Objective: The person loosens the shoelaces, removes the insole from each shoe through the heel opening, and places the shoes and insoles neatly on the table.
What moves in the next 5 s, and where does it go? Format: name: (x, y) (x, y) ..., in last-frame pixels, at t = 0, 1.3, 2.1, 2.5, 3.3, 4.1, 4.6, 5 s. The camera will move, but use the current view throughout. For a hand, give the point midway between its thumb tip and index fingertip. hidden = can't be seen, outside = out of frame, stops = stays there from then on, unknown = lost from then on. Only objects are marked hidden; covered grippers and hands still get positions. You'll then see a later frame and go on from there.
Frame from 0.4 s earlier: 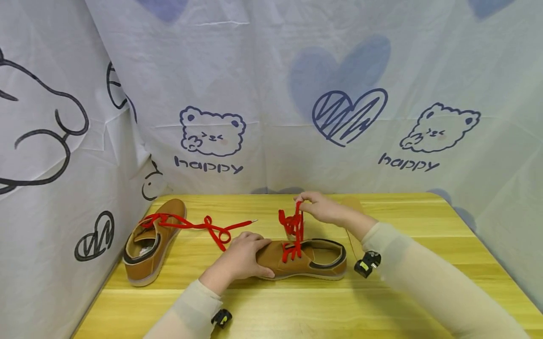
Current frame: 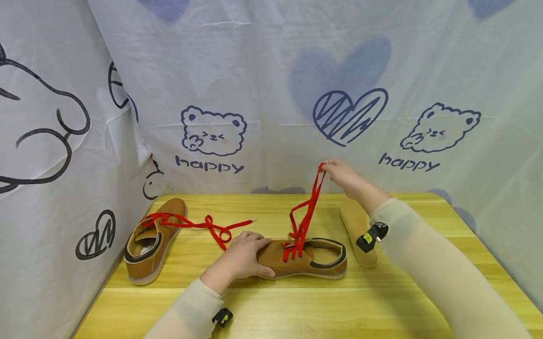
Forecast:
red shoelace: (305, 217) (305, 236) (304, 239) (309, 219) (308, 228) stops
right hand: (315, 170) (312, 220) (311, 228) (318, 184) (305, 191) (308, 219) (313, 232) (316, 237)

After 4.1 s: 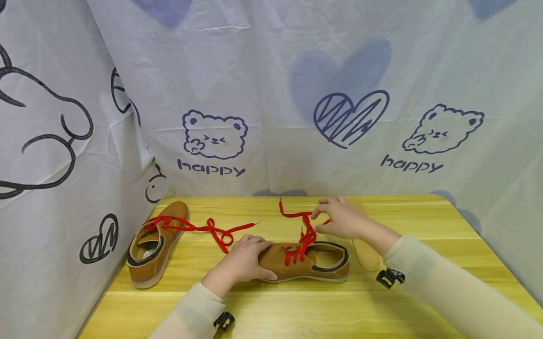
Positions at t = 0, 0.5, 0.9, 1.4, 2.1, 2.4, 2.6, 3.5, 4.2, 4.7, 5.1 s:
left hand: (273, 254) (273, 254) (273, 254) (273, 253) (275, 240) (275, 237) (277, 243) (282, 231) (288, 242) stops
right hand: (309, 222) (314, 234) (318, 240) (321, 243) (327, 250) (326, 249) (321, 244) (315, 256) (311, 250) stops

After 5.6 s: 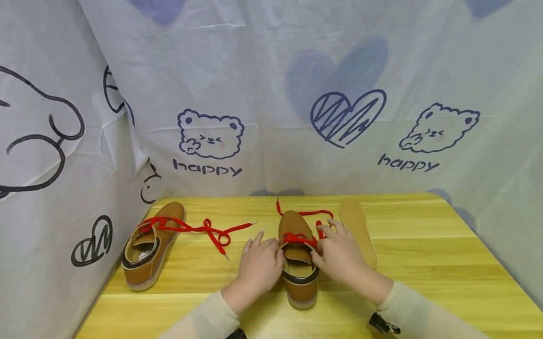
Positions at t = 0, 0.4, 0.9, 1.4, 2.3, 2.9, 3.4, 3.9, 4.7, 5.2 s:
left hand: (280, 242) (273, 245) (280, 241) (274, 238) (270, 244) (271, 240) (269, 228) (279, 210) (284, 217) (278, 223)
right hand: (313, 252) (317, 252) (309, 247) (311, 239) (319, 241) (313, 241) (316, 241) (312, 248) (311, 255) (320, 245)

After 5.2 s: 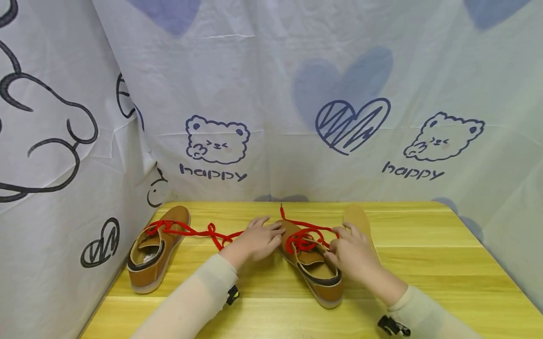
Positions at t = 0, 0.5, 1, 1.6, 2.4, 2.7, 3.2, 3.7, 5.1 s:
left hand: (282, 228) (285, 222) (276, 228) (269, 239) (272, 244) (268, 249) stops
right hand: (324, 252) (331, 259) (328, 251) (326, 243) (336, 244) (332, 240) (321, 243) (318, 245) (325, 233)

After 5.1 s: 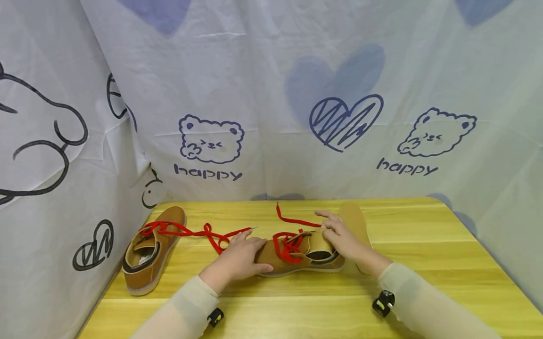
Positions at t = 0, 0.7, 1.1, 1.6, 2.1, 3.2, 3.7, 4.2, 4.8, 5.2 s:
tan insole: (322, 244) (331, 243) (340, 243) (340, 242) (343, 242) (371, 244) (384, 238) (394, 229) (398, 230) (398, 236)
right hand: (320, 231) (331, 231) (347, 229) (342, 228) (331, 233) (359, 228) (372, 220) (388, 211) (398, 213) (401, 212)

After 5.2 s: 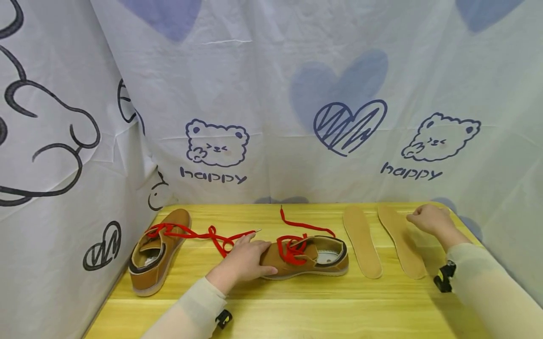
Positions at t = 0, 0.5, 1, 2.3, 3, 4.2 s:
left hand: (273, 251) (273, 252) (273, 252) (273, 251) (273, 250) (268, 238)
right hand: (405, 216) (403, 213) (393, 212) (347, 232) (336, 241) (330, 241)

